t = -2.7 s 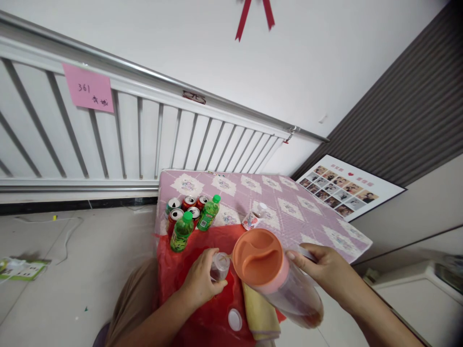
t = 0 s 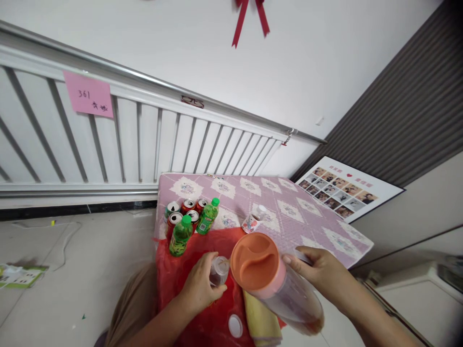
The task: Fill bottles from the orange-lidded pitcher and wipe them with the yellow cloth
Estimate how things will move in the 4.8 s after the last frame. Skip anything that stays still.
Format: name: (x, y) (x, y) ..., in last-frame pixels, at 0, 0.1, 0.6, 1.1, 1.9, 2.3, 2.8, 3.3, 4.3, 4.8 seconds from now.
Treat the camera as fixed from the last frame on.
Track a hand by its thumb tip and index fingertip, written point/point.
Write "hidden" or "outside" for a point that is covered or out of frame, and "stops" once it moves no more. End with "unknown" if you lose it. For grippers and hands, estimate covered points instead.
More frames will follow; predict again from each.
orange-lidded pitcher: (276, 283) (277, 284) (277, 284) (277, 284) (266, 289) (263, 281) (257, 241) (245, 237) stops
right hand: (282, 255)/(304, 271) (282, 255)/(304, 271) (282, 255)/(304, 271) (280, 255)/(303, 271) (277, 261)/(297, 277) (284, 256)/(296, 276) (285, 238)/(285, 256) (265, 240)/(257, 247) unknown

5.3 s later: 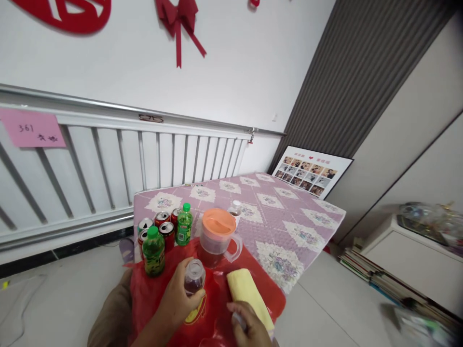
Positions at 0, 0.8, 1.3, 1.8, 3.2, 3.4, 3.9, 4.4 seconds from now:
white bottle cap: (238, 321) (192, 267) (190, 267) (197, 264) (195, 263) (198, 257) (194, 265) (193, 266)
right hand: (233, 311)/(226, 304) (199, 254)/(190, 255) (192, 255)/(187, 254) (194, 270)/(194, 251) (195, 266)/(189, 255) (197, 262)/(191, 250) (194, 272)/(182, 261) (195, 271)/(185, 269)

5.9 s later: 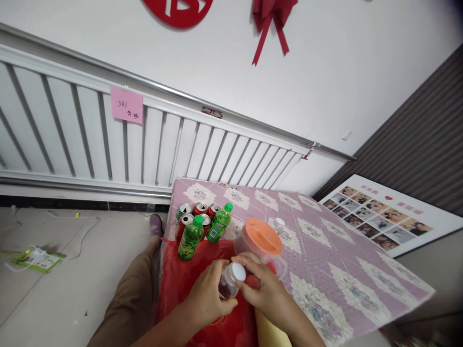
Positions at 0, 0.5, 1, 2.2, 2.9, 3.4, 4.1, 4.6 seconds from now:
right hand: (241, 280)/(228, 262) (243, 284)/(223, 269) (241, 284)/(227, 281) (236, 284)/(225, 274) (231, 282)/(229, 274) (229, 280)/(225, 261) (228, 277)/(230, 261) (228, 275)/(230, 261)

